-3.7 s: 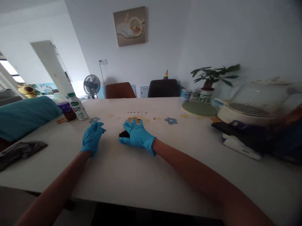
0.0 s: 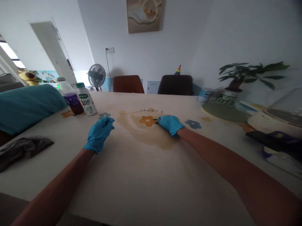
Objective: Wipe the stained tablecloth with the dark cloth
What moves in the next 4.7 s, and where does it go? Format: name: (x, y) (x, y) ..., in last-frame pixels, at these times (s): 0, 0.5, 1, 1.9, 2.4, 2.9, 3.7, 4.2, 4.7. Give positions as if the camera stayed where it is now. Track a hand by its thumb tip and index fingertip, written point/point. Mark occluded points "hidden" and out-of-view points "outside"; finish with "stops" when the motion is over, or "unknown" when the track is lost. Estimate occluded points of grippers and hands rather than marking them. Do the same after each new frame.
small dark wiping cloth: (159, 120) (164, 121) (170, 123) (242, 171) (155, 166) (104, 162) (120, 187) (111, 162) (105, 146)

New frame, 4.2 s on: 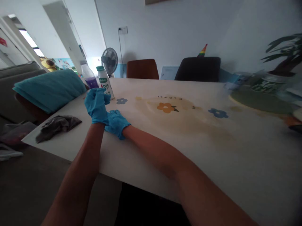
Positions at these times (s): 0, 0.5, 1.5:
small dark wiping cloth: (131, 143) (124, 129) (196, 111)
left hand: (99, 92)/(102, 90) (108, 95)/(109, 96) (121, 105)/(122, 102)
right hand: (102, 126)/(102, 119) (124, 133)/(123, 127) (196, 113)/(193, 111)

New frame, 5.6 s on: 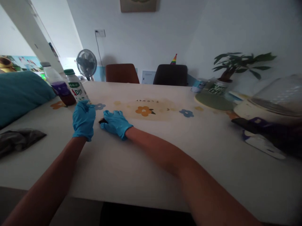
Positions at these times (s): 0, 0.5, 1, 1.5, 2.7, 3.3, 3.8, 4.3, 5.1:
small dark wiping cloth: (103, 121) (131, 121) (167, 135) (104, 124) (172, 129) (115, 115) (127, 115) (180, 124) (99, 117)
left hand: (91, 108)/(88, 105) (93, 109)/(90, 106) (83, 104)/(78, 101) (77, 103)/(73, 100) (84, 105)/(78, 102) (89, 105)/(84, 103) (91, 108)/(87, 105) (87, 107)/(82, 104) (72, 102)/(67, 100)
right hand: (101, 124)/(104, 115) (128, 122)/(129, 119) (164, 137)/(158, 128) (100, 129)/(98, 113) (169, 129)/(164, 121) (113, 116)/(114, 113) (125, 114)/(125, 113) (177, 124)/(172, 117) (95, 111)/(93, 111)

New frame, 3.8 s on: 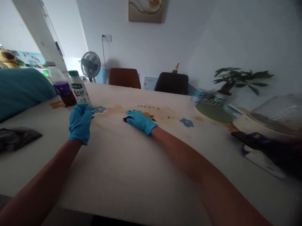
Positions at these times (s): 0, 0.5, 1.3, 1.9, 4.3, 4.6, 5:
small dark wiping cloth: (127, 119) (179, 132) (98, 120) hidden (179, 125) (153, 120) (118, 114)
left hand: (91, 110)/(87, 107) (87, 109)/(83, 105) (73, 103)/(67, 100) (74, 102)/(66, 99) (91, 111)/(86, 107) stops
right hand: (124, 119)/(125, 117) (176, 133)/(172, 125) (95, 113)/(93, 113) unknown

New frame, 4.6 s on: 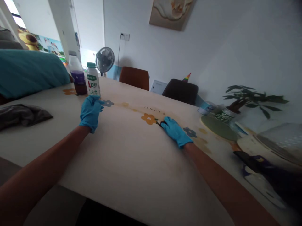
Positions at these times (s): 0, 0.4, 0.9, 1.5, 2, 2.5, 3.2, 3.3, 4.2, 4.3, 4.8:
small dark wiping cloth: (156, 124) (124, 111) (115, 113) (170, 139) (196, 137) (133, 118) (148, 116) (160, 121) (135, 105) (128, 104) (129, 114)

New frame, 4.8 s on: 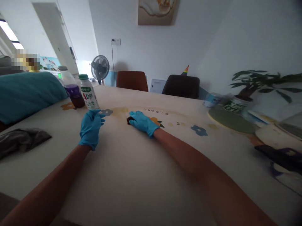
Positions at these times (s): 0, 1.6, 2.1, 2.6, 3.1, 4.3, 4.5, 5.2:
small dark wiping cloth: (130, 120) (114, 124) (157, 145) (137, 117) (107, 129) (199, 148) (190, 149) (129, 125)
right hand: (130, 120)/(128, 120) (111, 126)/(109, 125) (153, 148)/(146, 139) (132, 120)/(131, 118) (105, 137)/(102, 133) (199, 142)/(191, 136) (179, 148)/(179, 137) (127, 122)/(127, 123)

